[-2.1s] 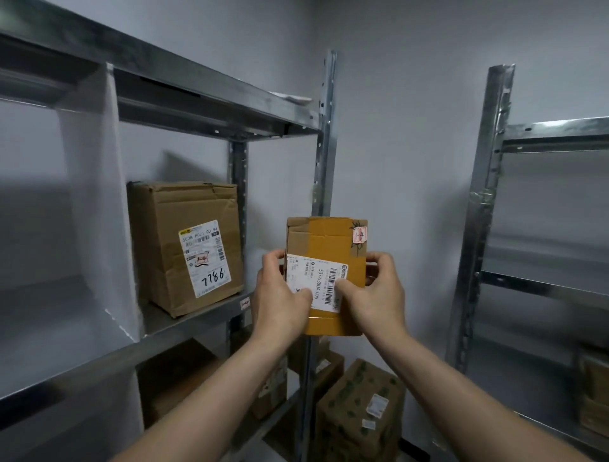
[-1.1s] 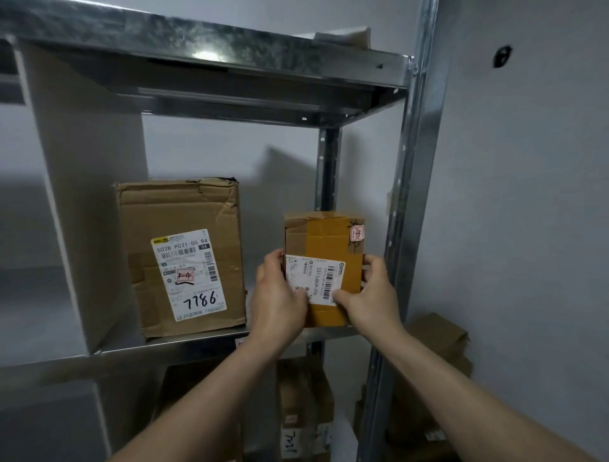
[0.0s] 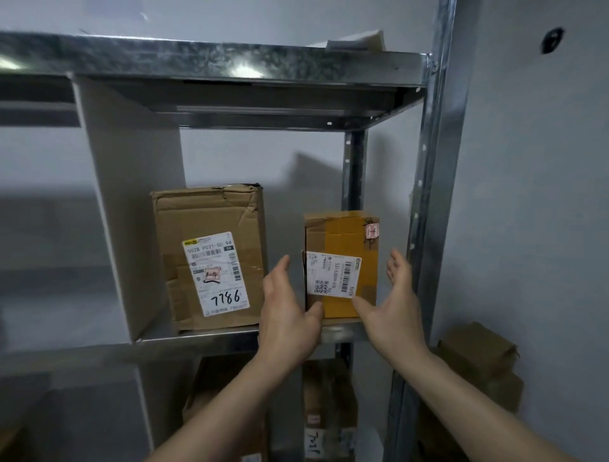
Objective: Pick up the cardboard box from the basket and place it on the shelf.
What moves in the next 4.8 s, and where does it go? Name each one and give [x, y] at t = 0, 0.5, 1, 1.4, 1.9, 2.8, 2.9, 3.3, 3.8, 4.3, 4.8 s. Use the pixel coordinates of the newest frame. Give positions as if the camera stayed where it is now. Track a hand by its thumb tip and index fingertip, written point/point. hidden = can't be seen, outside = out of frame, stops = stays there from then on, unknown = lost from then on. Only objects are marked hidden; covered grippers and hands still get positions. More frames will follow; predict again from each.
left hand: [322, 302]/[286, 250] [213, 390]/[176, 321] outside unknown
right hand: [349, 296]/[390, 244] [235, 378]/[273, 291] outside unknown

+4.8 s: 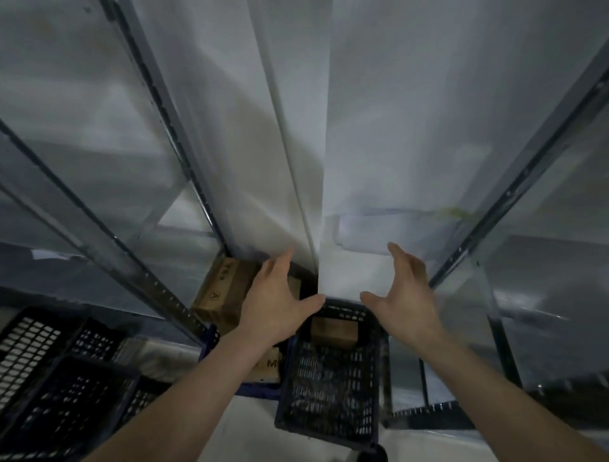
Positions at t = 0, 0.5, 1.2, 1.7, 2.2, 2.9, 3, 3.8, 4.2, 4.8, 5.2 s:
brown cardboard box with clear tape and a wide label: [334, 332] [334, 332] [334, 332] [336, 329] [335, 355] [328, 375] [329, 373] [323, 295] [327, 271] [375, 295] [523, 449]
left hand: [322, 293]/[288, 244] [334, 289]/[320, 268] [326, 327]/[317, 309] [328, 330]/[316, 315] [319, 365]/[317, 358] [320, 368]/[316, 362] [321, 367]/[318, 360] [311, 287]/[310, 270] [311, 277]/[299, 237] [351, 306]/[314, 223] outside/[426, 314]
right hand: [362, 293]/[391, 241] [357, 298]/[365, 288] [346, 332]/[354, 318] [339, 330]/[347, 326] [338, 369]/[345, 356] [336, 374]/[339, 365] [335, 369]/[340, 363] [327, 292]/[341, 285] [342, 269]/[364, 255] [408, 313]/[449, 283] outside

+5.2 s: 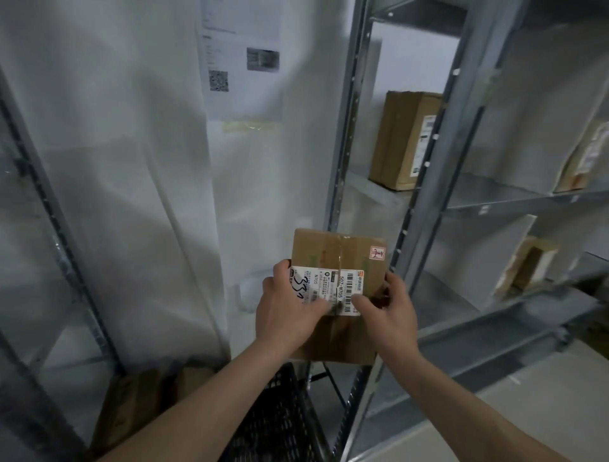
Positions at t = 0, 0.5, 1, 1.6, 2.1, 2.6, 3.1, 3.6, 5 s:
brown cardboard box with clear tape and a wide label: [338, 296] [479, 307] [554, 291] [498, 275] [465, 269] [451, 273] [435, 281] [408, 272] [388, 272]
left hand: [329, 298]/[293, 259] [457, 303]/[426, 257] [531, 296]/[499, 256] [475, 283]/[455, 254] [450, 277]/[427, 254] [438, 288]/[420, 271] [421, 293]/[403, 281] [399, 288]/[384, 274] [374, 269]/[358, 268]
right hand: [348, 294]/[371, 270] [487, 306]/[512, 283] [554, 290]/[574, 265] [506, 279]/[506, 260] [468, 276]/[471, 253] [457, 284]/[460, 261] [443, 294]/[440, 270] [418, 287]/[419, 267] [395, 275]/[394, 270]

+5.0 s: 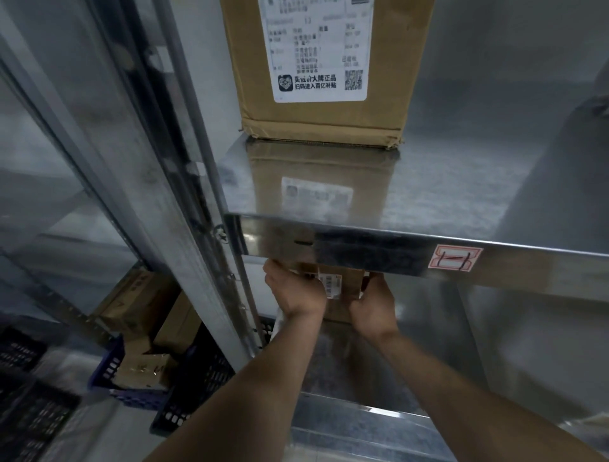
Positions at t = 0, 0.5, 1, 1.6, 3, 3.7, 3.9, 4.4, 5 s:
brown cardboard box with clear tape and a wide label: [324, 288] [323, 285] [321, 269] stops
cardboard box with MC logo and label marked 040563: [146, 371] [146, 371] [146, 371] [146, 371] [146, 371] [146, 371] [146, 371] [145, 370] [169, 358]
left hand: [302, 274]/[278, 262] [309, 278]/[274, 265] [338, 324]/[305, 280] [317, 450]/[301, 377] [12, 373]/[18, 352] [94, 363]/[97, 342] [107, 365]/[109, 345] [131, 374]/[130, 358] [141, 349]/[150, 347]
right hand: [348, 296]/[352, 287] [346, 295]/[363, 282] [354, 324]/[384, 282] [339, 434]/[361, 364] [95, 348]/[119, 317] [133, 346]/[152, 328] [138, 355]/[160, 341] [144, 371]/[150, 366] [178, 353]/[186, 345]

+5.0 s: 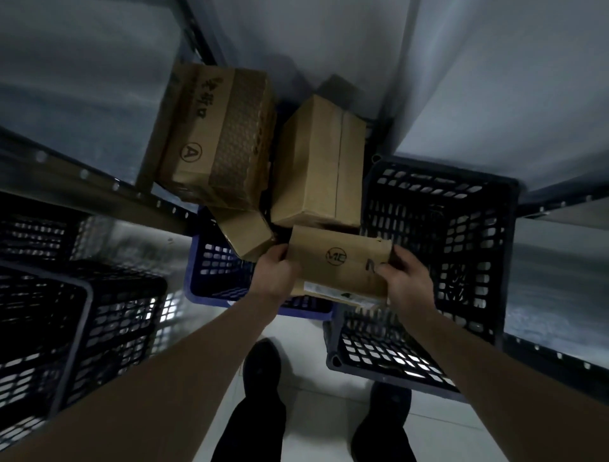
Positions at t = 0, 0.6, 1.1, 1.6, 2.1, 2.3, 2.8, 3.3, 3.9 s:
cardboard box with MC logo and label marked 040563: [339, 266] [338, 293] [322, 291] [335, 292] [350, 281] [374, 276] hidden hidden hidden
left hand: [303, 266]/[304, 250] [287, 282]/[293, 279] [303, 286]/[288, 289] [317, 298]/[311, 280] [334, 283]/[318, 258] [356, 282]/[334, 247] unknown
right hand: [375, 266]/[379, 246] [365, 267]/[355, 248] [350, 286]/[364, 272] [350, 303]/[355, 277] [371, 289]/[374, 257] [413, 288]/[418, 242] unknown

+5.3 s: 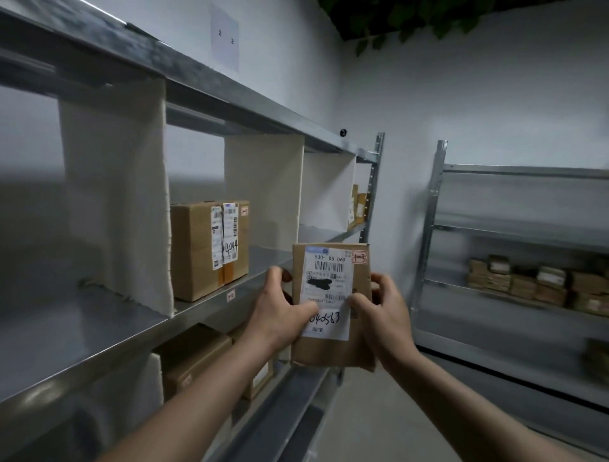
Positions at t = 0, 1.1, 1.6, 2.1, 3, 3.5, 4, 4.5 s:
cardboard box with MC logo and label marked 040563: [332, 305] [358, 228] [335, 212] [318, 216] [296, 219] [303, 218] stops
left hand: [315, 303]/[295, 280] [353, 229]/[338, 219] [330, 215]/[319, 205] [320, 218]/[305, 209] [300, 228]/[286, 215] [318, 229]/[300, 212] [336, 237]/[321, 217] [345, 262]/[328, 238]
right hand: [347, 297]/[355, 277] [361, 225]/[365, 216] [339, 210]/[338, 203] [320, 217]/[315, 206] [302, 230]/[296, 216] [310, 226]/[308, 209] [330, 232]/[330, 219] [345, 255]/[339, 240]

